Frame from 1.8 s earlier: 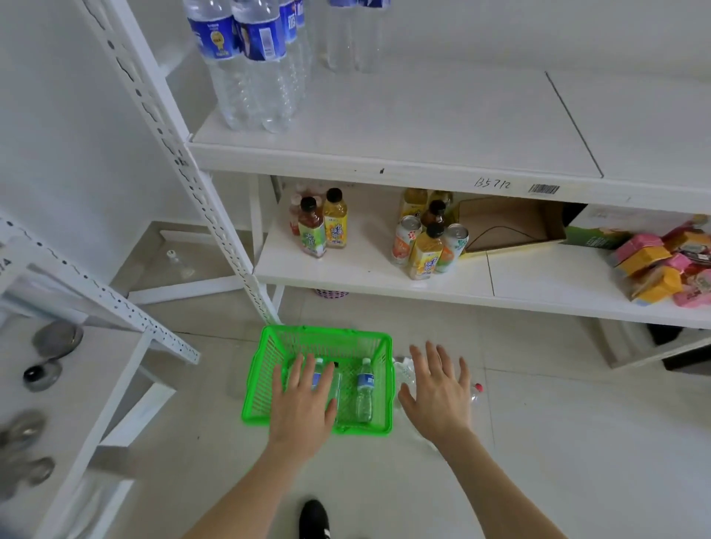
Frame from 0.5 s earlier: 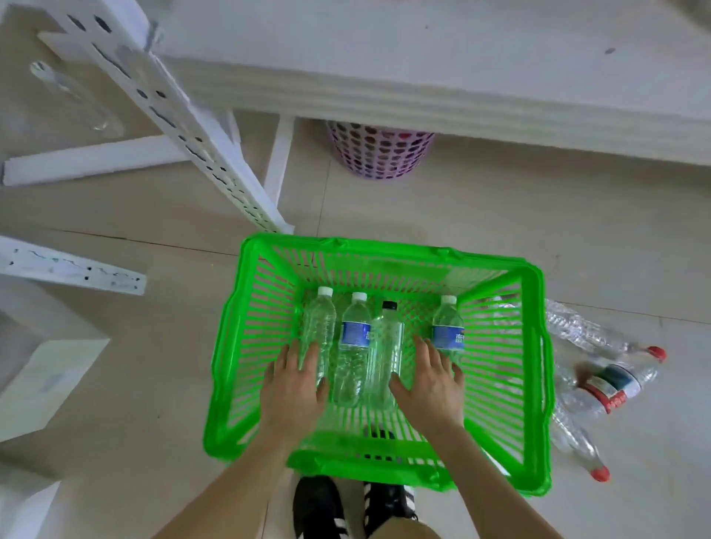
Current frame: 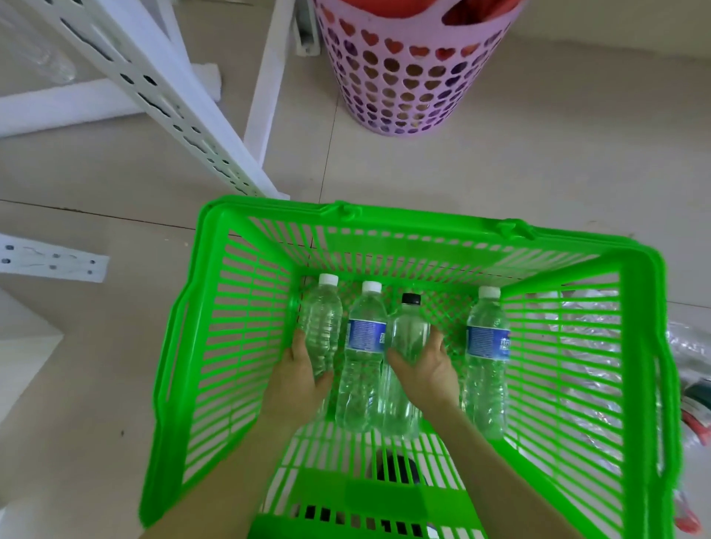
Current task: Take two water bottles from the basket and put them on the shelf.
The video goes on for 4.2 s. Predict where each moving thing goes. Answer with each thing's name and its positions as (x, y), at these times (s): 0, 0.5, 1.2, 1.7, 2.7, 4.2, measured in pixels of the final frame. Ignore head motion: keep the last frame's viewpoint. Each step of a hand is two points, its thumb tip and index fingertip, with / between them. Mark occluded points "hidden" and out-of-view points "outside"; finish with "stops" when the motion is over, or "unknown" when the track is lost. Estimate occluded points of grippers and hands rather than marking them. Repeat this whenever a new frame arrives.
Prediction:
unlabeled clear bottle with white cap: (320, 339) (317, 347) (318, 397) outside hidden hidden
clear bottle with black cap: (403, 365) (398, 362) (448, 412) outside hidden hidden
left hand: (332, 366)/(298, 326) (332, 369)/(319, 347) (349, 432)/(311, 390) outside unknown
right hand: (387, 348)/(428, 331) (380, 346)/(412, 330) (430, 379)/(471, 351) unknown

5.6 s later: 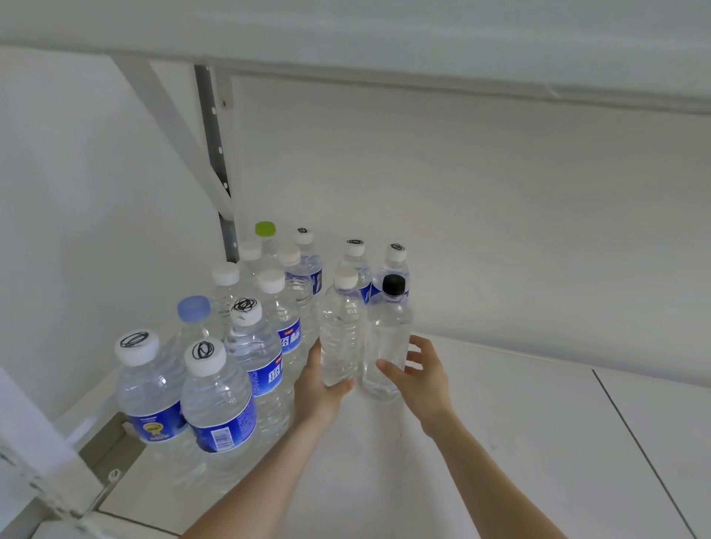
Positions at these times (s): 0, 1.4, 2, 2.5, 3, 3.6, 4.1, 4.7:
unlabeled clear bottle with white cap: (341, 330) (344, 309) stops
clear bottle with black cap: (388, 338) (384, 321) stops
left hand: (356, 380)/(325, 339) (341, 512)/(321, 464) outside outside outside outside outside outside
right hand: (378, 361)/(400, 339) (412, 502)/(426, 448) outside outside outside outside outside outside

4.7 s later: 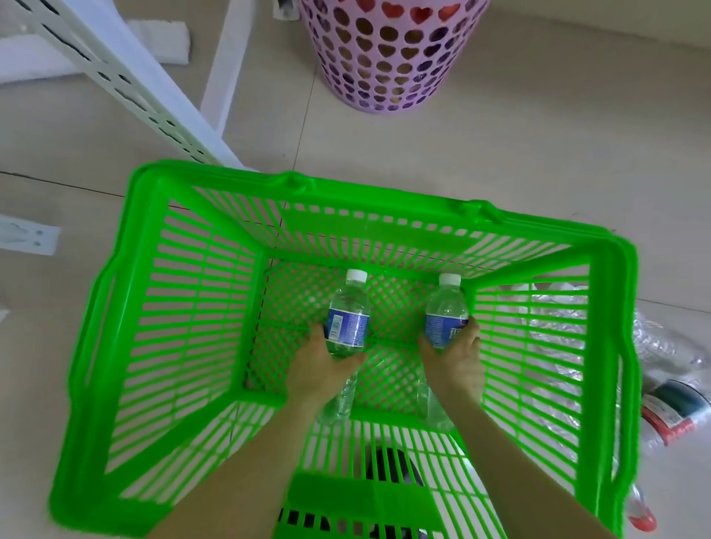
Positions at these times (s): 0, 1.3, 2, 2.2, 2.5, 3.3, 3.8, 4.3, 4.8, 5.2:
blue-label bottle with plain white cap: (446, 345) outside hidden hidden hidden hidden hidden hidden hidden hidden
left hand: (368, 356)/(340, 337) outside unknown
right hand: (422, 334)/(469, 319) outside unknown

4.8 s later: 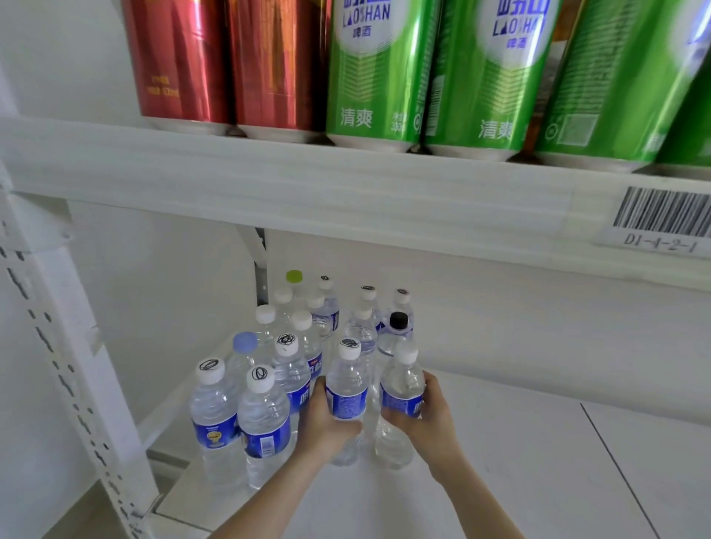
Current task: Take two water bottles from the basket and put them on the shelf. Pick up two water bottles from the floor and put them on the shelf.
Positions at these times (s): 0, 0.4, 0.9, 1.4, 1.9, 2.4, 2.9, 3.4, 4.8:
blue-label bottle with marked white cap: (347, 401) (348, 401) (351, 384) stops
blue-label bottle with plain white cap: (400, 406) (398, 404) (392, 389) stops
left hand: (362, 429)/(344, 384) (354, 456)/(334, 405) (357, 435)/(334, 387) (341, 442)/(329, 385) outside/(322, 509) outside unknown
right hand: (384, 414)/(403, 378) (386, 449)/(403, 413) (382, 432)/(397, 401) (384, 433)/(402, 404) outside/(432, 501) outside unknown

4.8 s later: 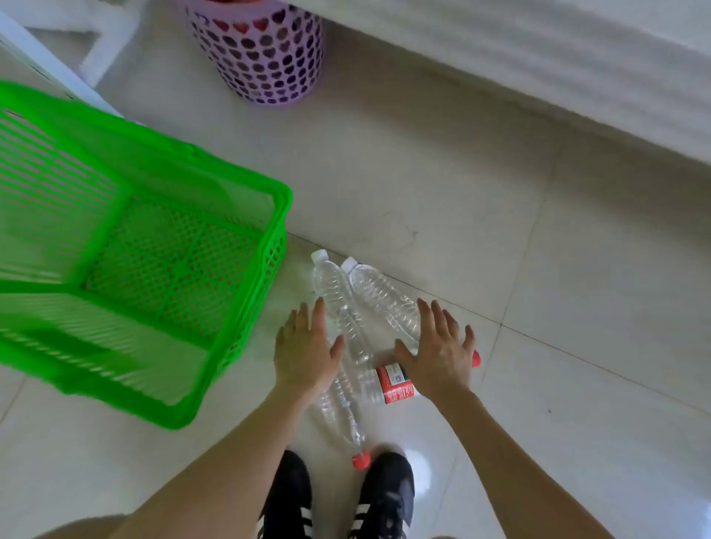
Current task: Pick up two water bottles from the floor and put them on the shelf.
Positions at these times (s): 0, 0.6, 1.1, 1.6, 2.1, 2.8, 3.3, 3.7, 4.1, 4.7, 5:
ribbed clear bottle with white cap: (339, 306) (347, 308) (347, 300) (340, 329) outside hidden hidden hidden hidden hidden hidden
ribbed clear bottle with white cap: (386, 299) (388, 295) (407, 293) (439, 310) (579, 420) hidden hidden hidden hidden hidden hidden
left hand: (341, 331)/(315, 293) (362, 301)/(328, 283) (361, 303)/(334, 281) (359, 335)/(323, 298) outside/(198, 364) unknown
right hand: (397, 336)/(423, 297) (386, 313)/(402, 284) (399, 307)/(421, 284) (426, 323)/(453, 299) (538, 469)/(570, 359) unknown

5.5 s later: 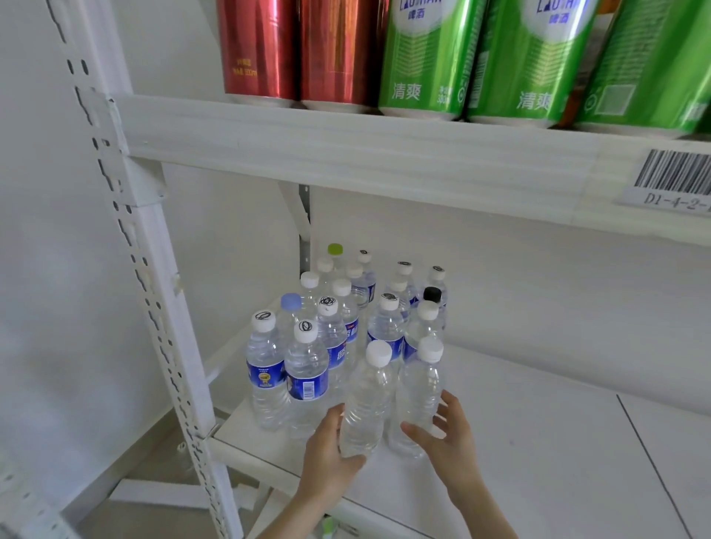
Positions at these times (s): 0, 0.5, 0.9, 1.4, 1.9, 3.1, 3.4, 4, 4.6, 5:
ribbed clear bottle with white cap: (366, 402) (372, 385) (374, 374) (374, 374) (374, 374) hidden hidden hidden hidden hidden
ribbed clear bottle with white cap: (417, 398) (416, 387) (415, 382) (415, 382) (415, 382) hidden hidden hidden hidden hidden
left hand: (370, 459)/(354, 407) (369, 438)/(351, 391) (367, 426)/(348, 381) (359, 455)/(342, 408) outside outside outside outside outside outside
right hand: (401, 427)/(427, 389) (405, 414)/(425, 384) (403, 409)/(422, 381) (415, 431)/(440, 401) outside outside outside outside outside outside

